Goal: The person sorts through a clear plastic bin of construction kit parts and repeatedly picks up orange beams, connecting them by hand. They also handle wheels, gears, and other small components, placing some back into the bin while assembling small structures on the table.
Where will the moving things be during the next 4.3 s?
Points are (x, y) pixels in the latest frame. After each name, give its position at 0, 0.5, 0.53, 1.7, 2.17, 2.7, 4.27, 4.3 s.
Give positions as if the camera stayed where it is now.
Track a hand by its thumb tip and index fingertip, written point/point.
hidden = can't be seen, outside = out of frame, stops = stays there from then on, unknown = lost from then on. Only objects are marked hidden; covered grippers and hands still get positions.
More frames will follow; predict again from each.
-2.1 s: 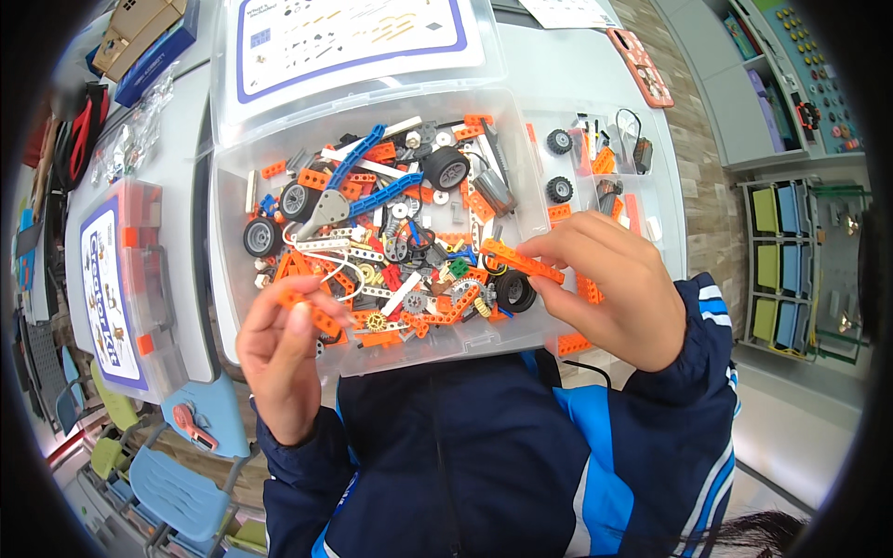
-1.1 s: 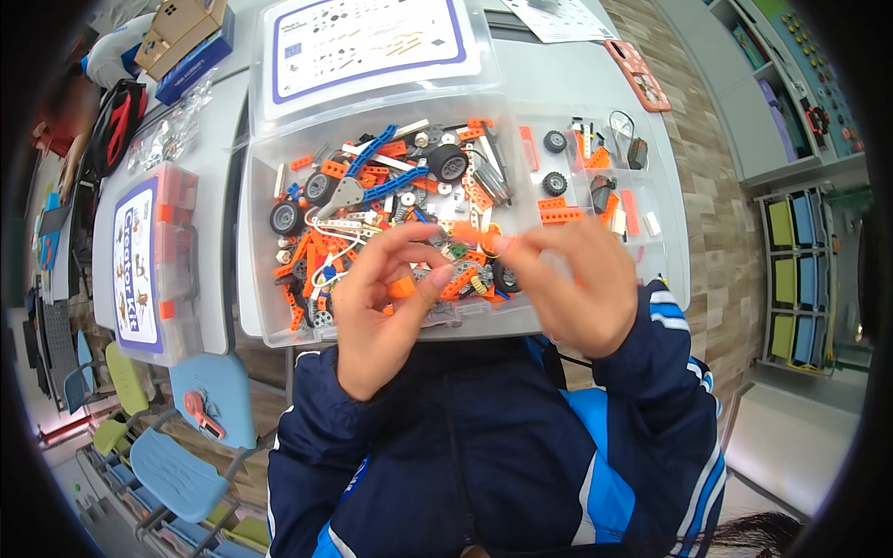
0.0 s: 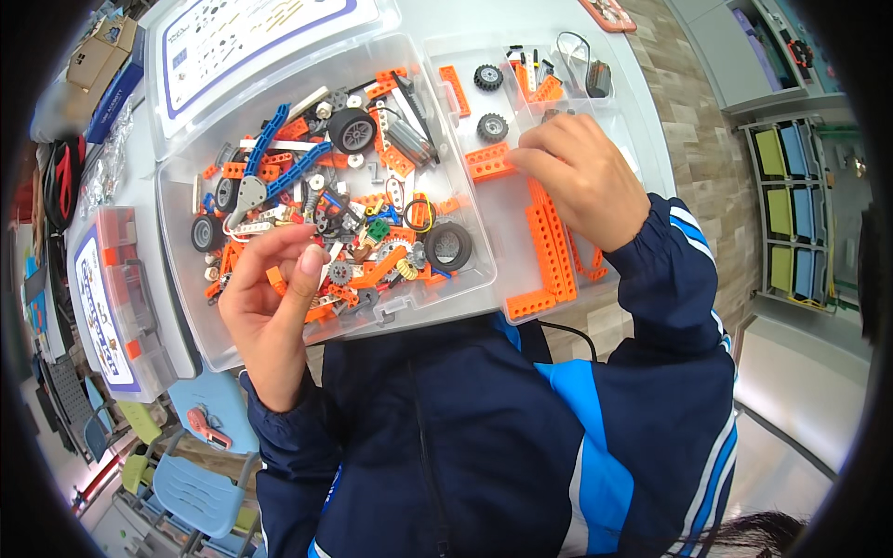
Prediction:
short orange beam stack: (276, 280) (275, 282) (275, 282) (282, 285) (239, 263) (252, 280) (285, 247) (285, 246)
left hand: (316, 253)/(304, 226) (313, 254)/(303, 228) (313, 254)/(303, 228) (319, 262)/(308, 236) (255, 252)/(274, 228) (269, 279)/(287, 260) (268, 251)/(296, 194) (269, 251)/(294, 193)
right hand: (544, 167)/(520, 154) (543, 167)/(521, 152) (540, 167)/(520, 152) (565, 163)/(552, 128) (498, 165)/(465, 121) (442, 166)/(390, 150) (393, 136)/(391, 135) (396, 130)/(394, 128)

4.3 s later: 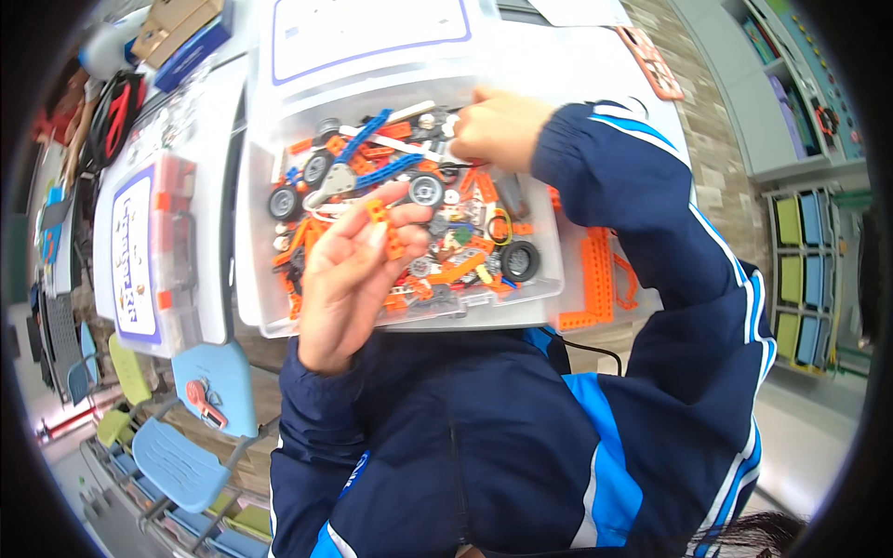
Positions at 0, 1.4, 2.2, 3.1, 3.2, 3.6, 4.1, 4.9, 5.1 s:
short orange beam stack: (385, 229) (407, 237) (319, 265) (296, 263) (289, 264) (239, 285) (242, 275) (212, 295) (213, 291)
blue and gray pliers: (356, 165) (356, 165) (356, 165) (347, 221) (342, 251) (346, 265) (344, 254) (420, 117) (420, 117)
white cord: (338, 218) (338, 218) (338, 218) (338, 218) (338, 218) (338, 218) (335, 211) (331, 199) (333, 195)
left hand: (377, 228)/(398, 185) (412, 248)/(420, 197) (331, 279)/(307, 213) (295, 268)/(277, 224) (286, 269)/(266, 226) (233, 298)/(203, 262) (233, 286)/(207, 253) (210, 308)/(179, 279) (209, 303)/(181, 275)
right hand: (480, 154)/(479, 152) (437, 254)/(424, 242) (446, 185)/(430, 130) (411, 252)/(366, 167) (413, 287)/(369, 206) (431, 284)/(410, 251) (388, 307)/(359, 279) (420, 216)/(402, 193) (404, 276)/(363, 263)

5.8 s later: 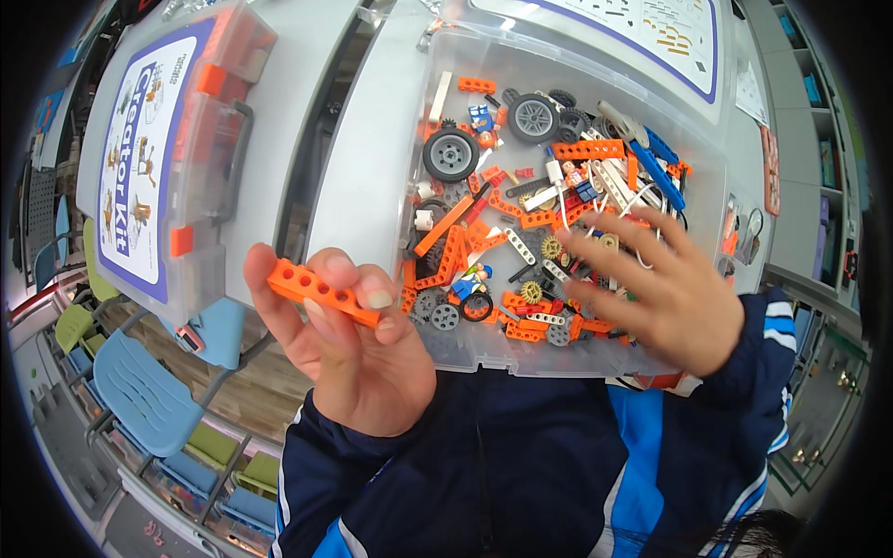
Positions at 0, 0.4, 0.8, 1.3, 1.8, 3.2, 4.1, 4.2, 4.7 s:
short orange beam stack: (324, 293) (311, 299) (309, 299) (343, 339) (422, 299) (467, 271) (484, 302) (515, 322) (586, 360)
white cord: (593, 209) (593, 209) (600, 185) (615, 232) (615, 232) (615, 232) (615, 232) (615, 232) (603, 239)
large gray gear: hidden hidden hidden (600, 296) (572, 316) stops
left hand: (313, 324)/(237, 231) (302, 333)/(228, 236) (292, 335)/(225, 242) (349, 378)/(255, 294) (426, 304)/(359, 218) (489, 269)/(455, 202) (517, 316)/(485, 215) (540, 337)/(515, 225) (584, 378)/(599, 270)
right hand: (616, 307)/(584, 290) (610, 311)/(553, 276) (651, 256)/(627, 235) (656, 328)/(605, 310) (672, 321)/(635, 307) (636, 314)/(640, 302) (585, 321)/(600, 256) (597, 353)/(627, 295) (644, 368)/(676, 336)

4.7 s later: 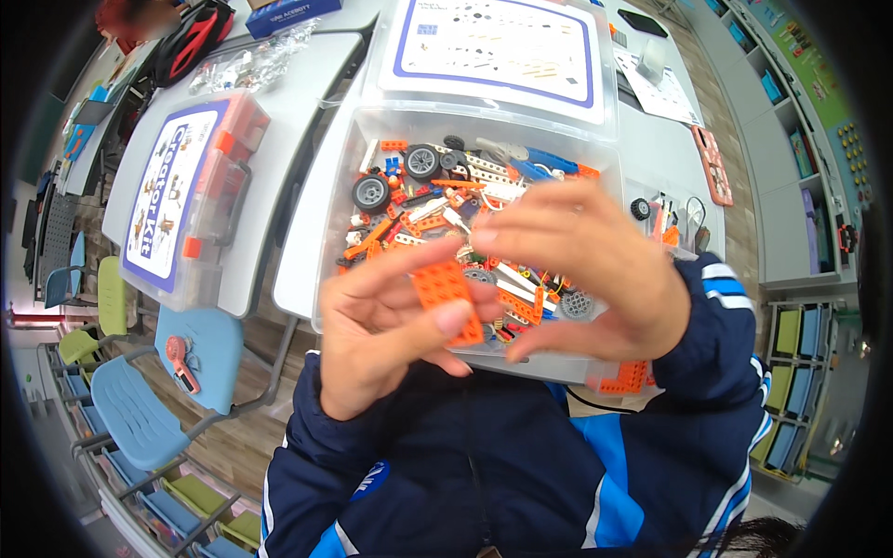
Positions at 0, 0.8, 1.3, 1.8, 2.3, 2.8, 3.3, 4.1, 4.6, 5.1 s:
short orange beam stack: (448, 301) (327, 250) (331, 252) (327, 260) (316, 269) (309, 264) (307, 261) (375, 263) (532, 371) (546, 415)
white cord: (497, 238) (505, 259) (535, 280) (519, 283) (515, 286) (478, 305) (513, 284) stops
left hand: (446, 314)/(443, 227) (300, 253)/(293, 197) (306, 251)/(294, 197) (303, 257)/(287, 204) (295, 266)/(277, 211) (290, 266)/(271, 209) (290, 261)/(273, 205) (363, 263)/(353, 205) (518, 400)/(536, 344) (533, 442)/(550, 362)
right hand: (522, 316)/(496, 245) (555, 308)/(522, 283) (573, 328)/(562, 298) (522, 379)/(498, 321) (580, 361)/(544, 303) (579, 337)/(496, 313) (546, 263)/(541, 248) (595, 250)/(590, 230) (539, 411)/(557, 370) (558, 450)/(565, 415)

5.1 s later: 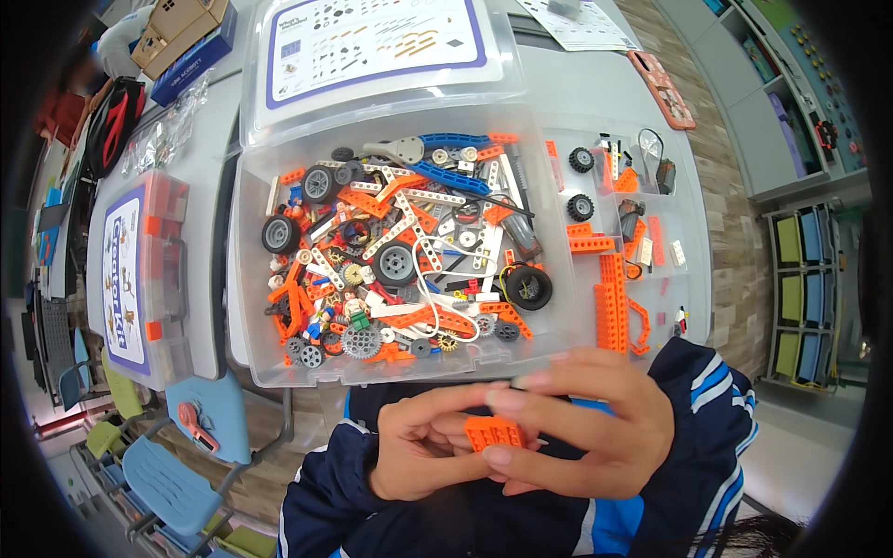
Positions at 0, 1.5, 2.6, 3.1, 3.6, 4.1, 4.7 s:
short orange beam stack: (493, 434) (547, 433) (568, 457) (572, 463) (598, 356) (597, 359) (589, 364)
left hand: (494, 458)/(492, 372) (538, 446)/(542, 351) (555, 475)/(558, 375) (560, 484)/(592, 385) (543, 456)/(557, 380) (523, 440)/(527, 377) (521, 438)/(523, 376)
right hand: (511, 472)/(500, 441) (566, 452)/(548, 431) (574, 493)/(565, 431) (582, 484)/(565, 439) (610, 383)/(598, 337) (603, 380)/(595, 346) (595, 378)/(587, 343)

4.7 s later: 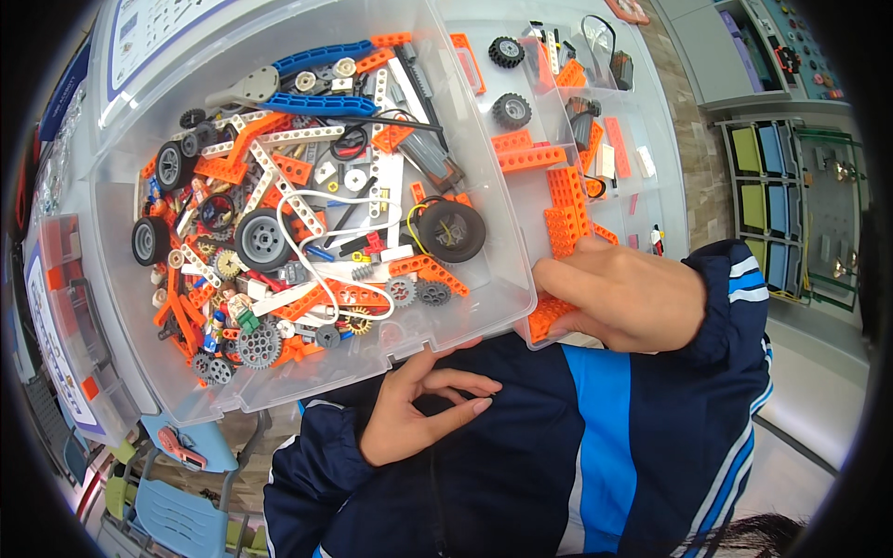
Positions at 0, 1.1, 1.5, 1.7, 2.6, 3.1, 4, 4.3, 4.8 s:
short orange beam stack: (551, 315) (542, 332) (530, 325) (529, 327) (541, 335) (563, 318) (687, 356) (675, 344) (676, 343)
left hand: (484, 408)/(473, 333) (469, 396)/(470, 369) (463, 404)/(471, 385) (460, 406)/(467, 386) (465, 400)/(472, 378) (463, 401)/(470, 380) (524, 308)/(534, 293) (517, 291)/(517, 283) (511, 297)/(508, 296)
right hand: (562, 331)/(546, 290) (567, 334)/(541, 312) (561, 345)/(538, 324) (561, 344)/(537, 321) (564, 344)/(523, 311) (562, 354)/(524, 325) (676, 359)/(687, 339) (670, 358)/(674, 329) (665, 353)/(676, 322)

